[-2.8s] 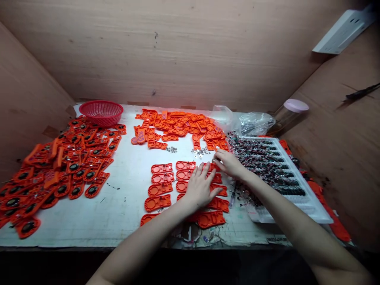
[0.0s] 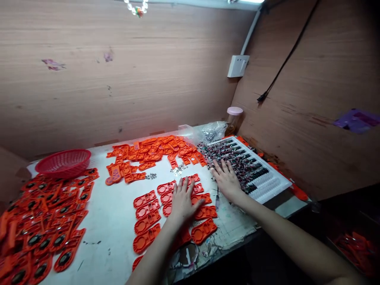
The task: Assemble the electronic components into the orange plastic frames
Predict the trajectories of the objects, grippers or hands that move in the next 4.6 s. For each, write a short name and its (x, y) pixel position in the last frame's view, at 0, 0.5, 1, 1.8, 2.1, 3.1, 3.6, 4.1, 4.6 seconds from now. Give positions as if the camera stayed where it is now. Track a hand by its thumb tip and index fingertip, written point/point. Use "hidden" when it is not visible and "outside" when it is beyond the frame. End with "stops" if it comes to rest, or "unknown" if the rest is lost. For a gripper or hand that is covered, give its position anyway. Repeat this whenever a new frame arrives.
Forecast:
right hand: (217, 176)/(210, 170) (182, 171)/(181, 172) (158, 173)/(157, 175) (167, 185)/(166, 185) (164, 187)/(168, 187) (195, 184)/(195, 187) stops

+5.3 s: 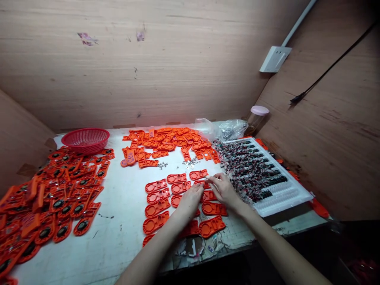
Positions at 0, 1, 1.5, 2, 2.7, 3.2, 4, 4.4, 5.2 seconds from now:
left hand: (198, 194)/(205, 186) (214, 202)/(207, 196) (219, 209)/(213, 198) (226, 221)/(215, 196) (226, 222)/(215, 197) (226, 223)/(215, 197) (224, 225)/(214, 198) (227, 224)/(215, 197) (222, 236)/(216, 222)
right hand: (211, 183)/(206, 177) (218, 202)/(219, 194) (222, 194)/(219, 198) (212, 188)/(210, 190) (212, 189)/(211, 191) (215, 189)/(212, 189) (217, 202)/(209, 191) (188, 173)/(185, 172) (227, 232)/(222, 233)

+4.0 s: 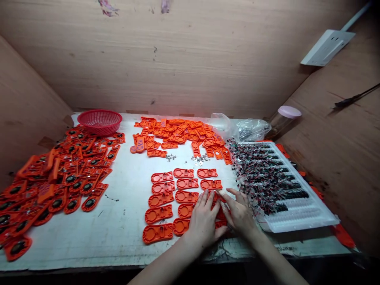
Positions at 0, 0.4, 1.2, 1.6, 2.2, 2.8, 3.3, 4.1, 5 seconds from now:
left hand: (228, 229)/(221, 200) (232, 229)/(222, 199) (228, 244)/(221, 227) (236, 254)/(227, 215) (236, 254)/(226, 215) (235, 257)/(225, 216) (235, 257)/(225, 216) (233, 255)/(224, 216) (211, 240)/(210, 230)
right hand: (224, 205)/(217, 192) (196, 169)/(193, 168) (234, 241)/(228, 241) (229, 207)/(225, 207) (229, 209)/(223, 208) (225, 206)/(225, 212) (225, 204)/(222, 209) (215, 202)/(209, 195) (220, 246)/(213, 241)

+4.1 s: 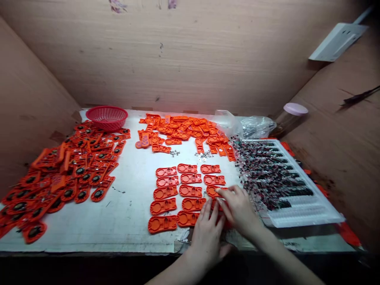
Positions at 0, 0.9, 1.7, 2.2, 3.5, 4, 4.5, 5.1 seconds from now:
handful of small metal contacts: (205, 155) hidden hidden hidden hidden (206, 150) (207, 154) (194, 141)
left hand: (235, 247)/(226, 210) (214, 230)/(213, 221) (216, 228)/(217, 219) (216, 229)/(218, 220) (212, 229)/(216, 222) (206, 159)/(211, 152) (211, 157)/(209, 155) (198, 141)/(197, 138)
right hand: (218, 196)/(212, 189) (223, 236)/(216, 230) (226, 214)/(221, 215) (225, 217)/(219, 216) (225, 236)/(217, 223) (236, 231)/(235, 218) (238, 233)/(235, 219) (237, 226)/(234, 213)

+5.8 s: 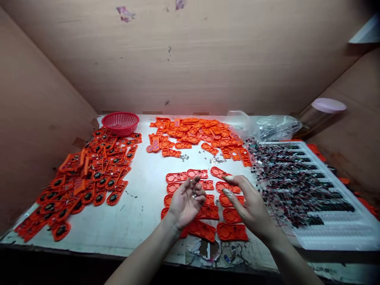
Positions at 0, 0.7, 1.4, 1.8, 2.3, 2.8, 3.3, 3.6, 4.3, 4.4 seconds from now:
orange plastic frame: (206, 212) (206, 212) (206, 212) (206, 212) (206, 212) (206, 212) (206, 212) (206, 214) (191, 220) (206, 207)
handful of small metal contacts: (194, 194) (172, 205) (174, 210) (180, 219) (183, 221) (184, 222) (185, 222) (178, 224) (185, 234) (176, 232)
left hand: (190, 180)/(197, 179) (170, 192)/(176, 177) (169, 195)/(179, 181) (177, 205)/(187, 195) (179, 206)/(188, 198) (179, 208)/(189, 198) (179, 208)/(189, 198) (174, 209)/(184, 200) (181, 215)/(192, 208) (172, 216)/(181, 207)
right hand: (227, 190)/(224, 180) (213, 213)/(209, 209) (208, 210)/(199, 201) (206, 212)/(197, 203) (204, 215)/(198, 202) (200, 217)/(194, 207) (201, 219)/(192, 208) (207, 217)/(202, 204) (204, 231)/(197, 221) (209, 219)/(211, 203)

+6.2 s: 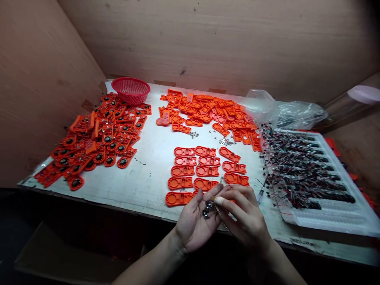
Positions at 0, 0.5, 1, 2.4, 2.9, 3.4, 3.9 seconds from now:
handful of small metal contacts: (208, 210) (213, 213) hidden (218, 216) (217, 213) stops
left hand: (202, 189)/(223, 185) (214, 194)/(227, 193) (227, 204)/(234, 205) (220, 200)/(230, 198) stops
right hand: (222, 207)/(215, 201) (233, 204)/(228, 202) (238, 207)/(235, 204) (250, 209)/(242, 207) (246, 209)/(239, 206) (247, 213)/(242, 207) (245, 213)/(237, 208)

